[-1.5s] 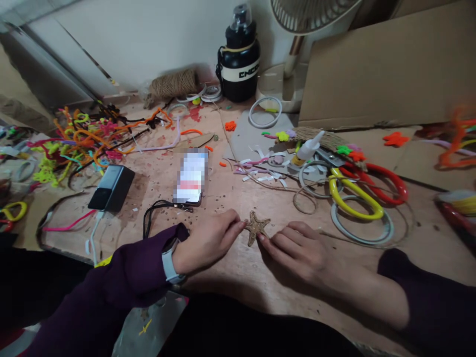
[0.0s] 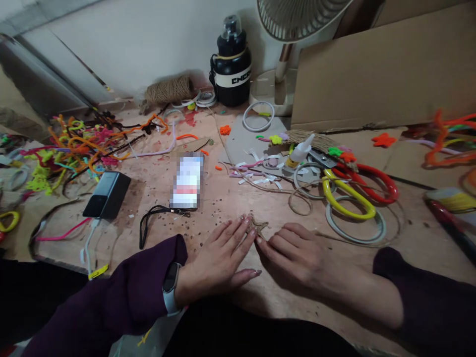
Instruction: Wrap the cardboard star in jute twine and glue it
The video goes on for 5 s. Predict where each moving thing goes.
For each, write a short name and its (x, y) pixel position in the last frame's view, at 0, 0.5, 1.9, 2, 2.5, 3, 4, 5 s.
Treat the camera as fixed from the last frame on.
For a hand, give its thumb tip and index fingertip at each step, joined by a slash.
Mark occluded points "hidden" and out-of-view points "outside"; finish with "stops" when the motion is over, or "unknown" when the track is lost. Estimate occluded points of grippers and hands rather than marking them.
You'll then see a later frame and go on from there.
left hand: (259, 276)/(256, 233) (248, 271)/(250, 239) (249, 267)/(252, 240) (249, 268)/(252, 240) (250, 268)/(252, 239) (250, 269)/(252, 239) (250, 273)/(250, 240) (251, 273)/(252, 238)
right hand: (267, 249)/(258, 245) (267, 248)/(257, 244) (252, 217)/(255, 218) stops

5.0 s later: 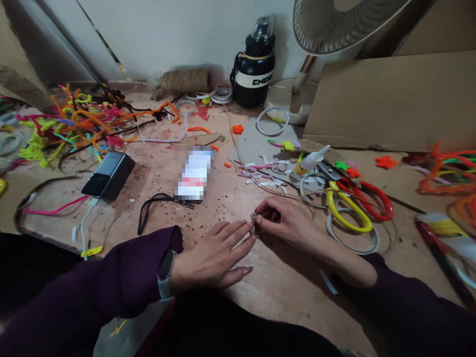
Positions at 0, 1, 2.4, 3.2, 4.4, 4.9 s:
left hand: (251, 271)/(254, 238) (252, 270)/(254, 239) (244, 236)/(251, 231) (244, 236)/(250, 234) (244, 239)/(253, 237) (240, 244)/(251, 241)
right hand: (257, 217)/(259, 218) (258, 216)/(259, 218) (262, 245)/(263, 249) (257, 244)/(256, 243) (259, 244)/(255, 248) (262, 249)/(259, 252)

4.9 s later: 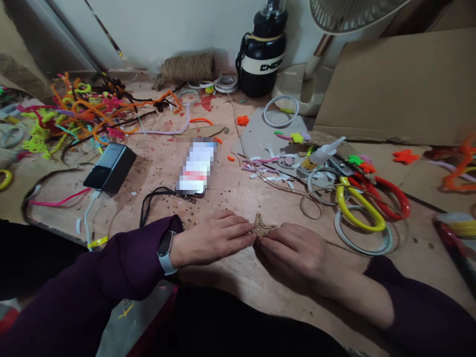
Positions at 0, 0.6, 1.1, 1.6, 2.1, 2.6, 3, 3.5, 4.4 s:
left hand: (243, 240)/(254, 237) (245, 240)/(256, 237) (250, 240)/(257, 233) (249, 239)/(258, 235) (248, 239)/(259, 234) (254, 237)/(256, 233) (252, 235)/(257, 230) (249, 240)/(260, 229) (247, 236)/(248, 228)
right hand: (266, 246)/(262, 249) (267, 236)/(265, 239) (265, 240)/(260, 240) (264, 239)/(262, 240) (265, 233)/(264, 238) (262, 235)/(261, 238) (262, 233)/(258, 235) (260, 235)/(259, 238) (256, 231)/(256, 234)

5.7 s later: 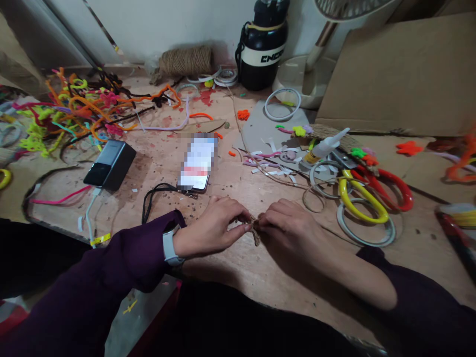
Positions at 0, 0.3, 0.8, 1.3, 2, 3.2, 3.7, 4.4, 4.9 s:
twine-wrapped cardboard star: (254, 227) (254, 227) (254, 225) (256, 224) (259, 225) (262, 219) stops
left hand: (251, 227)/(250, 223) (252, 227)/(251, 223) (250, 228)/(251, 222) (249, 228)/(250, 222) (249, 229)/(250, 222) (255, 236)/(264, 214) (254, 209)/(258, 206) (257, 210)/(258, 209) (261, 211)/(261, 212)
right hand: (260, 222)/(262, 229) (261, 222)/(261, 230) (265, 229)/(259, 232) (265, 234)/(258, 236) (266, 247)/(257, 239) (269, 241)/(262, 241) (268, 238)/(260, 233) (268, 237)/(261, 234) (267, 237)/(261, 237)

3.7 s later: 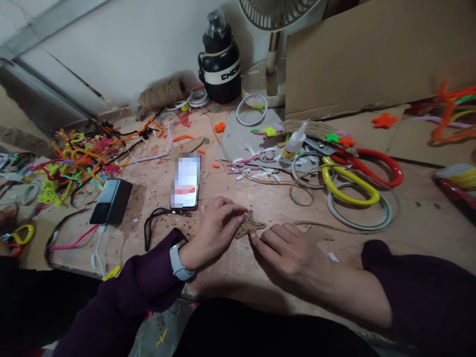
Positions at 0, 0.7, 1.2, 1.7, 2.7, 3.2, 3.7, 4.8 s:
left hand: (243, 215)/(247, 212) (246, 216)/(247, 215) (248, 217)/(250, 217) (250, 211)/(251, 207) (248, 214)/(250, 210) (248, 215)/(250, 212) (250, 216)/(248, 212) (242, 207)/(246, 201)

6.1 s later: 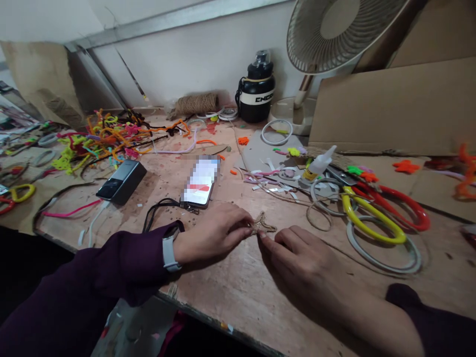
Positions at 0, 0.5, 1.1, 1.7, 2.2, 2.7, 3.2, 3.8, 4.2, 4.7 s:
left hand: (253, 231)/(253, 228) (258, 229)/(257, 229) (255, 229)/(254, 228) (264, 278)/(259, 226) (264, 280)/(257, 230) (262, 281)/(257, 231) (261, 280)/(257, 229) (258, 273)/(256, 227) (264, 294)/(258, 232) (262, 288)/(259, 234)
right hand: (266, 245)/(261, 243) (267, 244)/(261, 243) (265, 246)/(262, 245) (271, 250)/(261, 245) (271, 251)/(263, 243) (270, 250)/(264, 246) (270, 253)/(262, 249) (266, 252)/(258, 251) (266, 252)/(258, 246) (275, 241)/(272, 248)

